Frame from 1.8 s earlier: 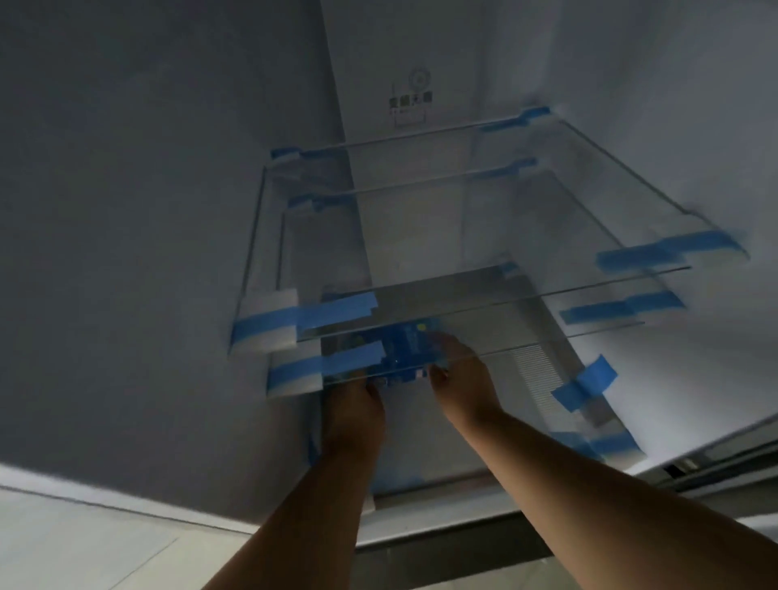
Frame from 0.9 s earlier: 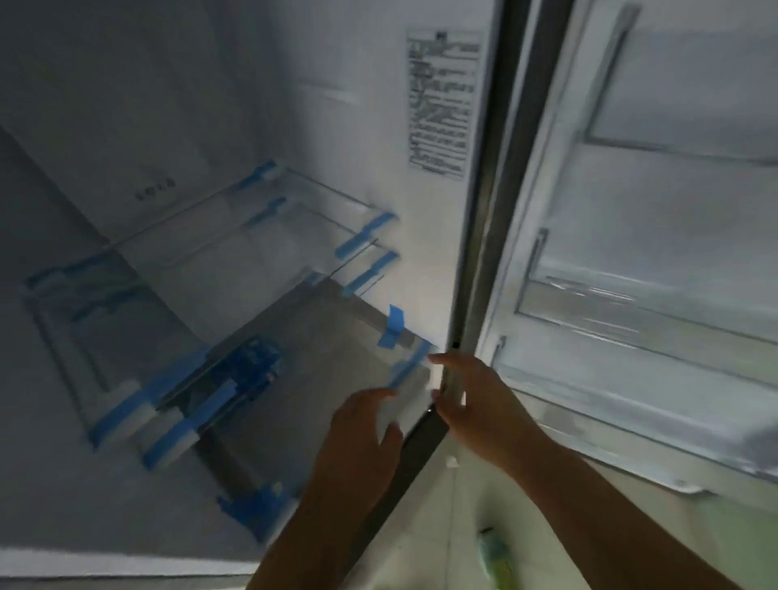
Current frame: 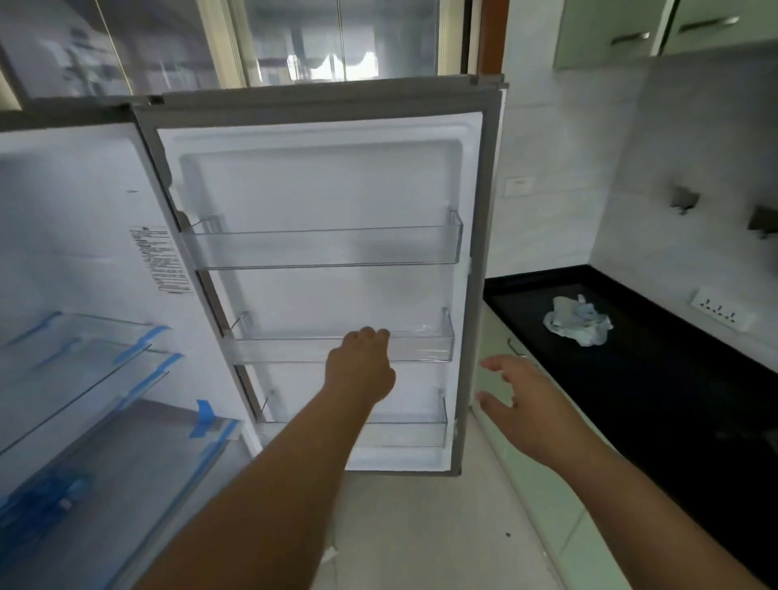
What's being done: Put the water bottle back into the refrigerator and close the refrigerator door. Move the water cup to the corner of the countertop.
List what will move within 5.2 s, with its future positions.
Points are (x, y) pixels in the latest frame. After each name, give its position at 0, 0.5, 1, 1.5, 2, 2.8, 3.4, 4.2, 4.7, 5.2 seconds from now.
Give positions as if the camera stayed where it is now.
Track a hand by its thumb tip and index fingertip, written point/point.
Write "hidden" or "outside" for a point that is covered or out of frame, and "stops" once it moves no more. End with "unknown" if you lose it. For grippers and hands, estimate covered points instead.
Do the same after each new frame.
gray refrigerator door: (334, 286) (333, 315) (289, 376) (111, 425) outside outside hidden hidden hidden hidden
left hand: (378, 367)/(382, 335) (327, 428)/(332, 378) (272, 564)/(268, 522) outside outside outside unknown
right hand: (477, 395)/(480, 362) (463, 360)/(516, 298) (314, 484)/(367, 373) outside/(43, 475) outside outside/(148, 582) unknown

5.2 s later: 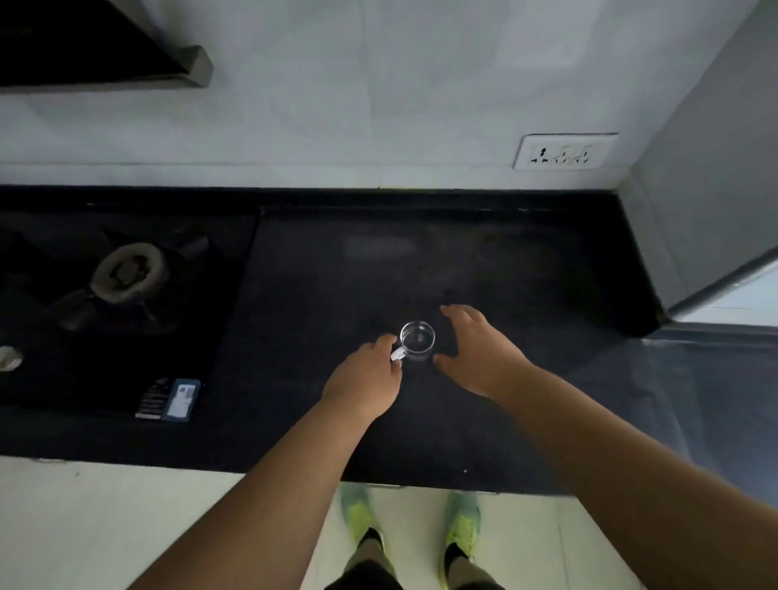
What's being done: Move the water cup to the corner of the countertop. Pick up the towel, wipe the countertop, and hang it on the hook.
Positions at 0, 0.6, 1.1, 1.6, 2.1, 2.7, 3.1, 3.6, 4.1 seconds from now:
small clear glass cup: (417, 341) (426, 335) (517, 294) (578, 234) (588, 218) stops
left hand: (397, 358)/(393, 337) (407, 345)/(411, 347) (493, 295)/(493, 299) (549, 237)/(552, 240) (560, 223)/(563, 221) (508, 306)/(502, 289) (373, 326)/(360, 305) outside unknown
right hand: (436, 356)/(445, 303) (429, 348)/(430, 310) (512, 306)/(523, 273) (576, 246)/(592, 224) (589, 234)/(607, 205) (545, 296)/(544, 281) (415, 318)/(409, 286) outside unknown

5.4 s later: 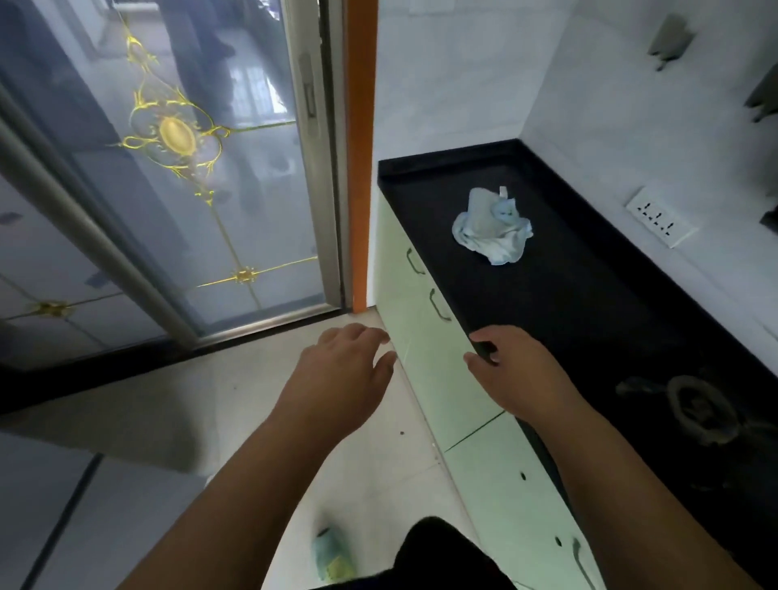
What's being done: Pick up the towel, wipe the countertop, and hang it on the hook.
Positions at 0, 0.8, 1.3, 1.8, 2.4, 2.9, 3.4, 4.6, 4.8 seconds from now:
light blue polka-dot towel: (492, 228) (492, 218) (482, 197) (472, 197) (535, 246) (589, 556) outside hidden hidden
left hand: (393, 350)/(387, 332) (427, 198)/(423, 201) (447, 207)/(455, 179) (472, 175)/(470, 183) (460, 221)/(543, 186) (554, 464)/(544, 487) outside unknown
right hand: (465, 355)/(471, 334) (466, 244)/(480, 246) (488, 200)/(490, 193) (509, 146)/(509, 130) (500, 246)/(516, 223) (520, 558)/(619, 575) outside unknown

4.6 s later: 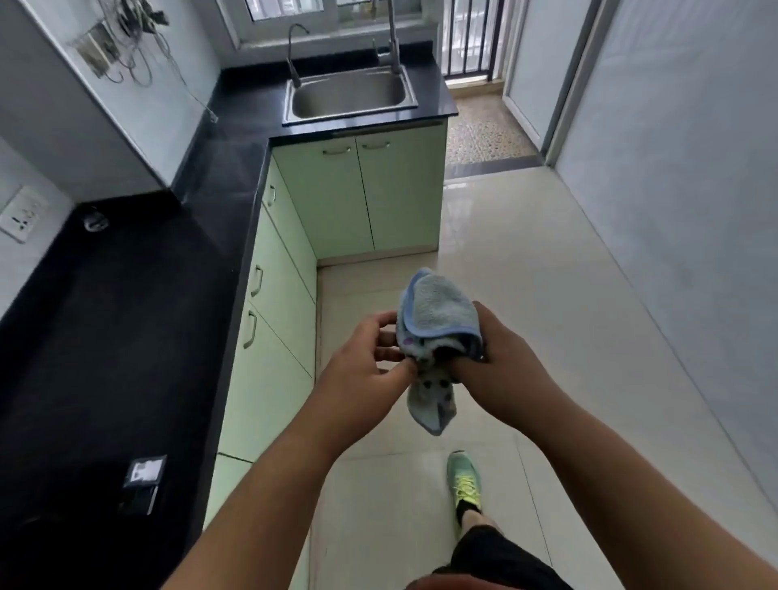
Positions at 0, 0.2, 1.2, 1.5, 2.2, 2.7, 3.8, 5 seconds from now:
light blue polka-dot towel: (435, 341) (416, 250) (206, 172) (171, 175) (123, 159) (99, 160) (97, 242) (159, 309)
left hand: (420, 356)/(407, 313) (407, 265)/(386, 228) (167, 163)/(171, 163) (97, 159)/(105, 168) (53, 155)/(24, 138) (6, 119)/(15, 117) outside (145, 319)/(117, 330)
right hand: (446, 357)/(440, 318) (426, 266)/(412, 224) (225, 160)/(203, 155) (159, 144)/(153, 148) (89, 121)/(86, 121) (76, 153)/(58, 147) (64, 169)/(60, 170) (155, 254)/(145, 253)

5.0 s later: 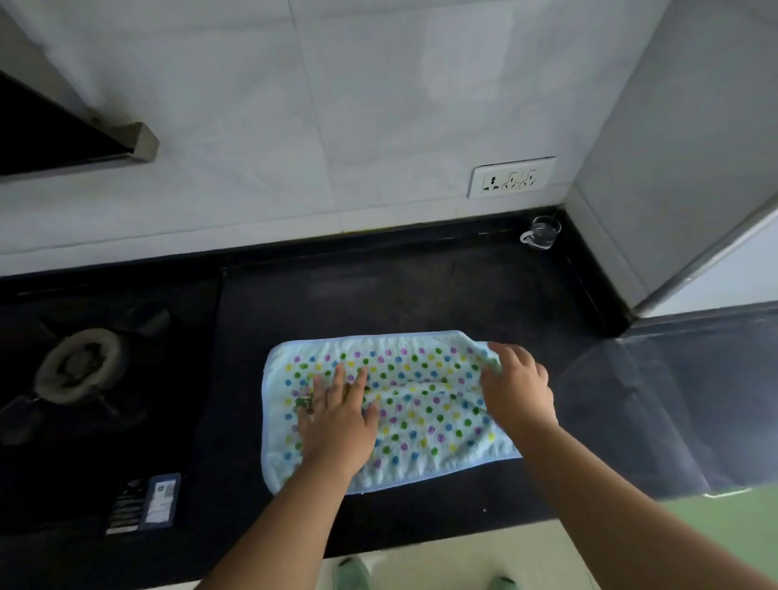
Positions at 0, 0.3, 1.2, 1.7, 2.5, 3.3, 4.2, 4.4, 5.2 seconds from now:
light blue polka-dot towel: (395, 410) (401, 410) (401, 346) (404, 303) (481, 326) (487, 371) (349, 434) (325, 414) (408, 307)
left hand: (375, 400)/(361, 364) (365, 414)/(349, 375) (397, 333)/(374, 303) (402, 285)/(380, 263) (479, 311)/(459, 286) (482, 362)/(467, 333) (339, 436)/(325, 409) (317, 407)/(299, 378) (407, 297)/(386, 272)
right hand: (488, 369)/(491, 345) (525, 363)/(521, 350) (406, 328)/(430, 293) (408, 283)/(423, 257) (489, 311)/(509, 283) (494, 360)/(518, 330) (346, 424)/(364, 379) (323, 398)/(338, 356) (416, 296)/(432, 268)

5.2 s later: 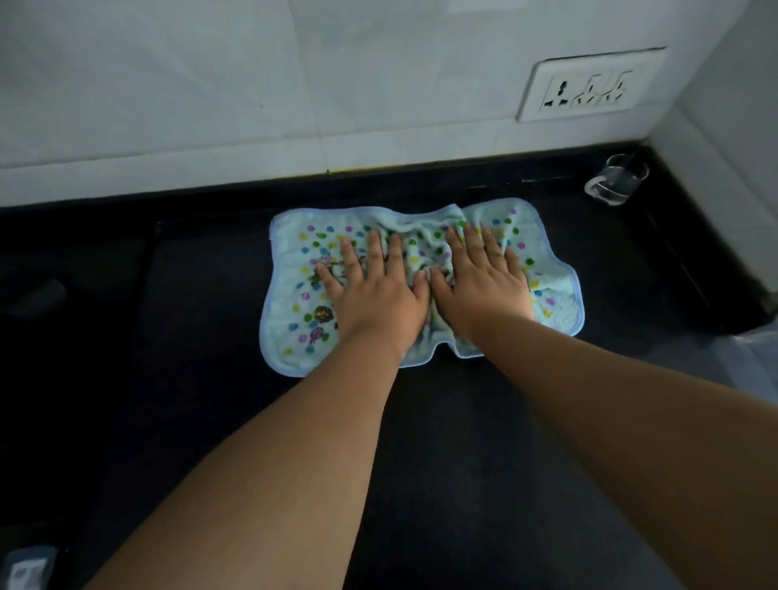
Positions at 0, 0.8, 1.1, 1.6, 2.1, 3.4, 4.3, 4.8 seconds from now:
light blue polka-dot towel: (422, 283) (513, 517) outside hidden hidden hidden hidden outside
left hand: (421, 269)/(391, 232) (503, 473)/(510, 484) outside unknown
right hand: (435, 267)/(457, 227) (529, 493)/(537, 436) outside/(733, 461) unknown

